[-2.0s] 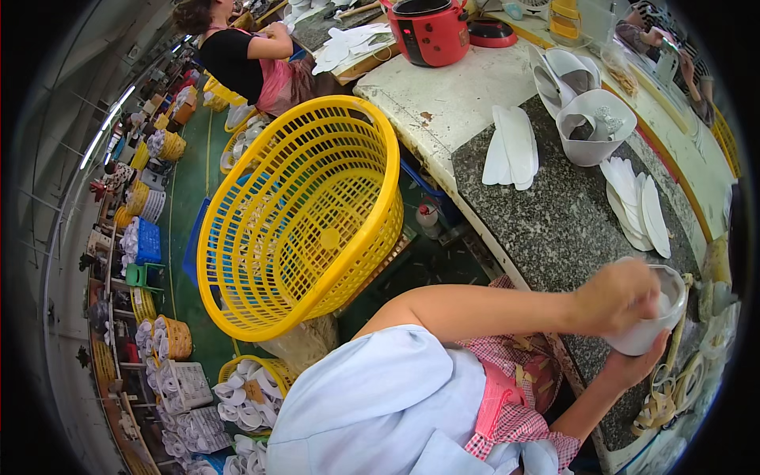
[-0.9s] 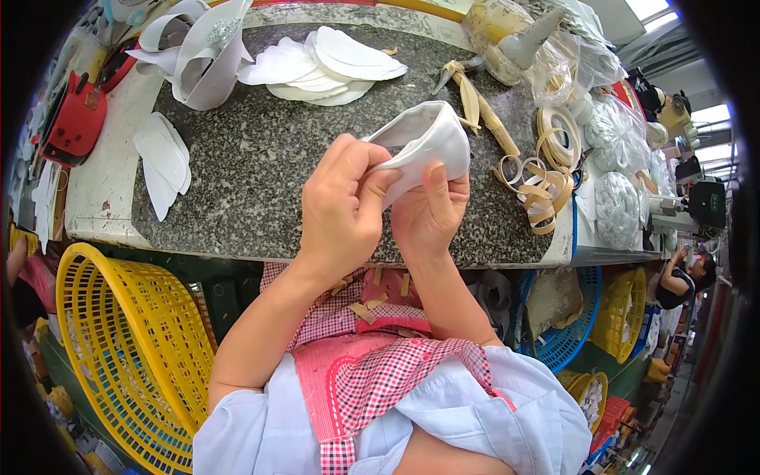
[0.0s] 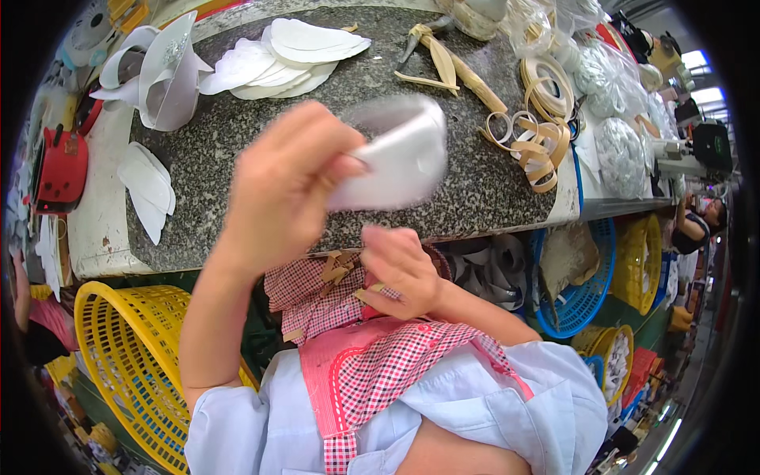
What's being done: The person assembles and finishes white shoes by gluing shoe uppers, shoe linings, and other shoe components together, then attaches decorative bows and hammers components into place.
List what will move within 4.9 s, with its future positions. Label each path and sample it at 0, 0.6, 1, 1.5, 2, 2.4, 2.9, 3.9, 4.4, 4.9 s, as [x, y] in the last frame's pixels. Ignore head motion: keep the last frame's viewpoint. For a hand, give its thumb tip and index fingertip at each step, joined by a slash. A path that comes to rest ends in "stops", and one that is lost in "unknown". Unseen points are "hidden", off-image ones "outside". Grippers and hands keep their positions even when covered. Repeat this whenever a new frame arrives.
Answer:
white shoe upper with bow: [389, 154] [365, 161] [358, 157] [387, 190] [384, 193] [390, 179] [397, 225] [315, 101] [322, 114] [337, 123]
left hand: [355, 158]/[344, 155] [356, 225]/[361, 206] [345, 231]/[357, 211] [347, 248]/[354, 238] [345, 247]/[367, 214] [360, 227]/[363, 215] [374, 242]/[383, 229] [312, 143]/[335, 123] [319, 204]/[327, 160] [288, 164]/[316, 137]
right hand: [368, 284]/[364, 251] [387, 228]/[406, 204] [381, 221]/[398, 218] [418, 255]/[397, 231] [417, 255]/[400, 225] [410, 242]/[392, 205] [433, 248]/[422, 225] [367, 152]/[349, 137] [382, 160]/[358, 146] [383, 134]/[364, 118]

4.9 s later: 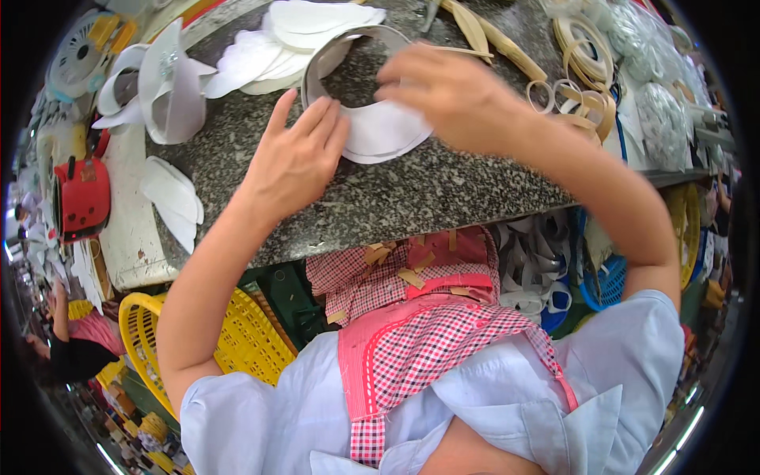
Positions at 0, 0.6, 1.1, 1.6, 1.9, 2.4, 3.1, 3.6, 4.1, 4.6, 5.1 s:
white shoe upper with bow: [368, 104] [375, 117] [373, 124] [364, 108] [364, 117] [387, 109] [394, 161] [405, 155] [365, 113] [376, 111] [398, 104]
left hand: [319, 152]/[347, 121] [335, 190]/[349, 162] [314, 182]/[337, 159] [295, 168]/[312, 146] [279, 168]/[308, 151] [345, 148]/[368, 128] [313, 159]/[320, 127] [296, 139]/[336, 122] [366, 159]/[377, 136] [382, 177]/[385, 158] [417, 162]/[409, 154]
right hand: [420, 113]/[397, 96] [408, 221]/[375, 146] [451, 217]/[414, 157] [362, 237]/[328, 132] [413, 235]/[366, 145] [487, 100]/[441, 57] [459, 160]/[440, 149] [497, 112]/[454, 130] [414, 165]/[398, 149] [409, 162]/[403, 128] [435, 149]/[425, 111]

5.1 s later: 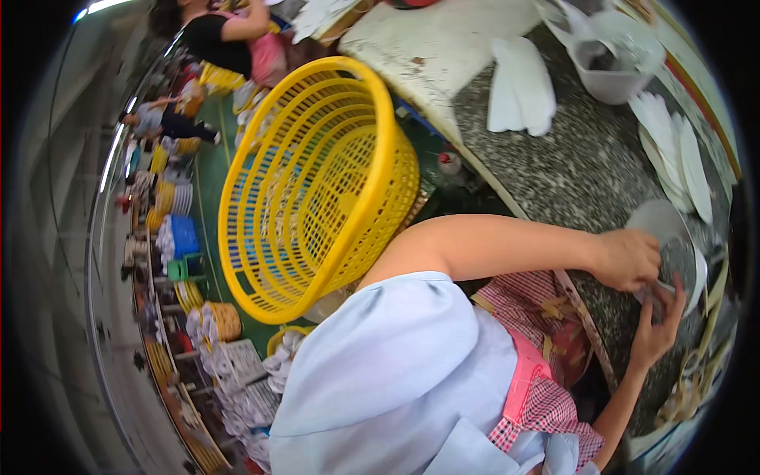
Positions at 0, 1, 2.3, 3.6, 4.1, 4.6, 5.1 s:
white shoe upper with bow: [667, 252] [676, 217] outside hidden hidden hidden hidden
white shoe upper with bow: [617, 57] [617, 57] [617, 57] [611, 42] [626, 27] [657, 28] hidden
bunch of white shoe uppers: [570, 21] [570, 21] [570, 21] outside outside outside outside
left hand: [636, 290]/[639, 281] [658, 297]/[681, 272] [603, 391]/[608, 385] [568, 6]/[583, 4] outside [609, 30]/outside outside
right hand: [647, 297]/[669, 275] [690, 278]/[689, 264] [560, 473]/[565, 473] [593, 87]/[583, 52] unknown

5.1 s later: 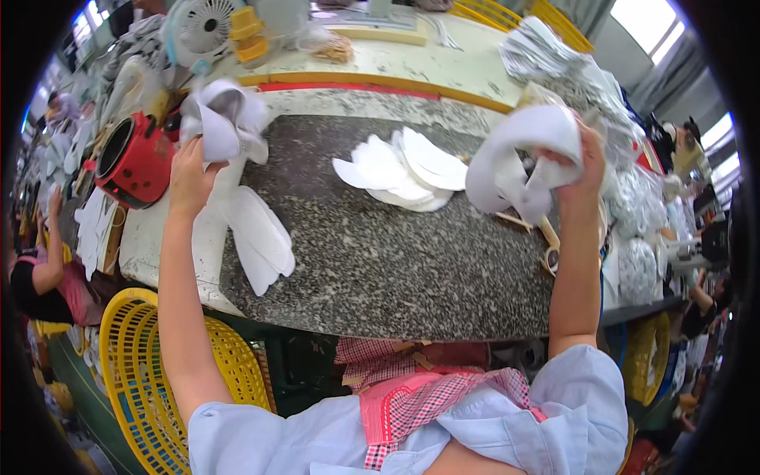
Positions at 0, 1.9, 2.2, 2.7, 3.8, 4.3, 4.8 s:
white shoe upper with bow: [522, 160] [517, 283] [522, 279] [491, 279] [448, 255] [451, 258] [454, 265]
bunch of white shoe uppers: [226, 121] [249, 164] stops
left hand: [224, 155]/[217, 141] [487, 303]/[487, 279] [502, 286]/[499, 269] [475, 259]/[475, 239] [412, 275]/[430, 257] [471, 275]/[461, 265] [466, 286]/[467, 272]
right hand: [565, 116]/[543, 106] [510, 312]/[519, 292] [519, 314]/[529, 293] [503, 313]/[511, 294] [465, 269]/[481, 248] [470, 280]/[484, 253] [492, 257]/[495, 250]

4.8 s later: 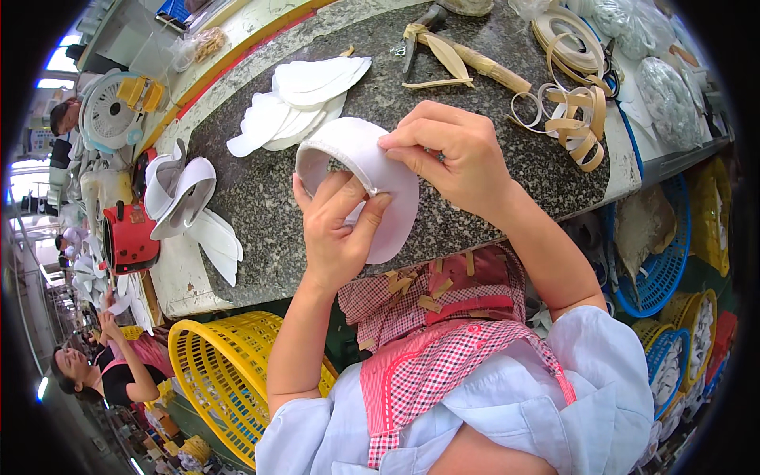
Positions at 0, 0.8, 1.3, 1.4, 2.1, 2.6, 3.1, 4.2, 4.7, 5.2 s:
white shoe upper with bow: [366, 180] [360, 155] [353, 172] stops
curled tan-backed tape strip: [568, 122] [589, 121] [580, 115] [548, 108] [578, 130] [576, 138] [563, 136] stops
short white tape piece: hidden hidden hidden hidden hidden [403, 133] [389, 162] [417, 208] [417, 214] [347, 208]
left hand: [388, 200]/[383, 182] [426, 176]/[420, 136] [493, 143]/[490, 129] [465, 128]/[461, 119] [451, 173]/[455, 160] [400, 137]/[401, 125] [384, 180]/[382, 152] [408, 221]/[412, 212] [410, 220]/[414, 212] [330, 224]/[339, 221]
right hand: [398, 153]/[392, 143] [524, 139]/[532, 130] [534, 138]/[539, 123] [539, 124]/[551, 92] [470, 172]/[480, 167] [460, 139]/[473, 95] [403, 176]/[416, 172] [427, 216]/[427, 217] [425, 222]/[424, 219] [449, 299]/[463, 292]

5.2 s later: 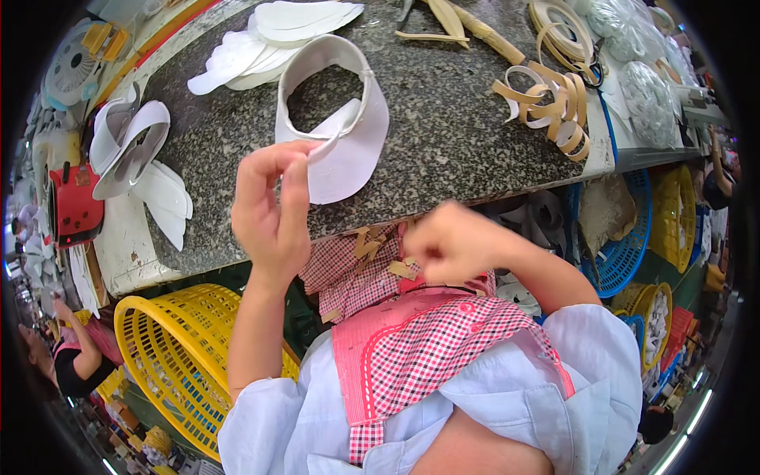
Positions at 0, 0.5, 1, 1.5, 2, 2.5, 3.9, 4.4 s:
short white tape piece: [321, 151] [349, 224] [336, 177] [328, 151] [344, 134] [362, 147] hidden hidden
white crescent lining piece: hidden hidden hidden hidden hidden [304, 4] [360, 158] [362, 154]
left hand: [303, 165]/[313, 163] [322, 234]/[319, 213] [273, 178]/[290, 163] [312, 153]/[305, 163] [331, 161]/[334, 135] [248, 75]/[239, 62] [316, 175]/[318, 176] [324, 173]/[321, 173]
right hand: [428, 263]/[444, 255] [350, 205]/[355, 187] [341, 168]/[349, 148] [337, 145]/[336, 129] [351, 107]/[357, 84] [288, 37]/[272, 21] [403, 126]/[401, 118] [401, 125]/[401, 113]

